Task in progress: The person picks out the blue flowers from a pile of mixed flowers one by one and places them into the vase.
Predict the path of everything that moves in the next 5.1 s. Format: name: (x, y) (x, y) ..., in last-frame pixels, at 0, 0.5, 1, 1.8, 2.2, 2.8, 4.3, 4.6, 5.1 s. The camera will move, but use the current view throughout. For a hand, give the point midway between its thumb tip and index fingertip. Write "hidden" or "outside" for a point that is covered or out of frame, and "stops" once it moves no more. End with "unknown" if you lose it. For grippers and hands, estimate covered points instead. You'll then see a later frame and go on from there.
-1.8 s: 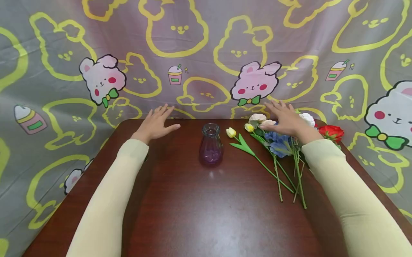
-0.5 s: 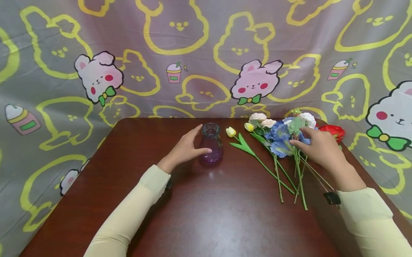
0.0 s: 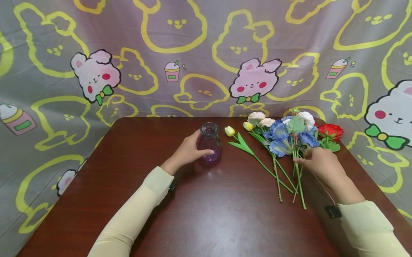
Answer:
white flower sprig with green leaves: (295, 130) (295, 130) (296, 131) (295, 113) (267, 117) (247, 134) stops
right hand: (302, 165) (297, 176) (304, 175) (299, 162) (283, 166) (270, 176) (293, 172) (309, 180) (301, 187)

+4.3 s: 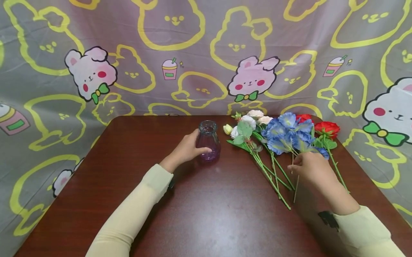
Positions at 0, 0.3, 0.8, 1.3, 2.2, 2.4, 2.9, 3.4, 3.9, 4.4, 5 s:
blue iris flower: (303, 142) (303, 142) (303, 142) (304, 145) (309, 137) (310, 130) (299, 107) (273, 82) (249, 73) (221, 78) (201, 83)
left hand: (208, 140) (208, 140) (208, 140) (208, 141) (208, 141) (208, 141) (208, 141) (208, 140) (208, 139) (208, 138) (200, 118)
right hand: (291, 170) (307, 178) (299, 185) (300, 185) (308, 180) (310, 176) (305, 156) (273, 135) (250, 127) (229, 128) (215, 133)

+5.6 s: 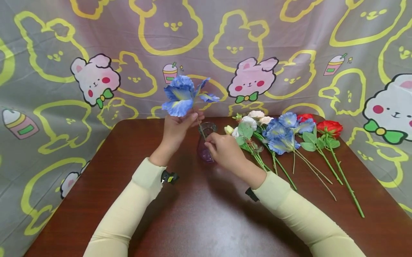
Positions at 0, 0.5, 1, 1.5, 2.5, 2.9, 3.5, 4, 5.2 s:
blue iris flower: (184, 98) (178, 96) (158, 85) (147, 76) (172, 93) (180, 102) (186, 108) (192, 112) (192, 114)
left hand: (196, 111) (191, 110) (175, 96) (167, 86) (185, 100) (193, 109) (196, 115) (199, 120) (197, 123)
right hand: (207, 143) (210, 141) (221, 137) (215, 134) (210, 141) stops

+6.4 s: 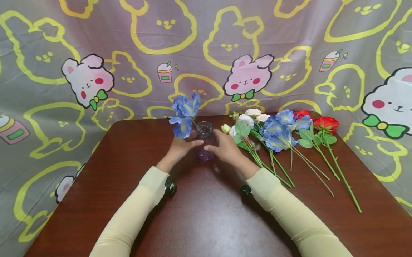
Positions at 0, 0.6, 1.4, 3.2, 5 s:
right hand: (208, 138) (214, 137) (291, 140) (312, 169) unknown

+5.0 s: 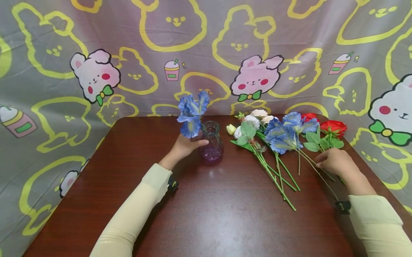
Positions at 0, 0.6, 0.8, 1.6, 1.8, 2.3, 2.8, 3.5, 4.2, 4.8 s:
blue iris flower: (277, 130) (277, 129) (279, 125) (274, 104) (269, 97) (255, 89) (245, 82) (225, 86) (194, 102) (184, 100)
left hand: (203, 133) (202, 132) (202, 132) (203, 134) (203, 134) (203, 135) (202, 138) (210, 145) (211, 129) (203, 123)

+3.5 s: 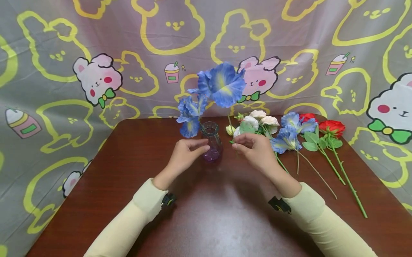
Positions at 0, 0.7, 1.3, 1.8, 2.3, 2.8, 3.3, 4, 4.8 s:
blue iris flower: (223, 87) (192, 102) (183, 101) (166, 90) (164, 86) (158, 78) (153, 65) (166, 75) (175, 93)
left hand: (208, 144) (209, 128) (201, 123) (189, 112) (186, 106) (181, 98) (180, 85) (189, 94) (195, 109)
right hand: (233, 144) (215, 156) (215, 154) (219, 141) (215, 136) stops

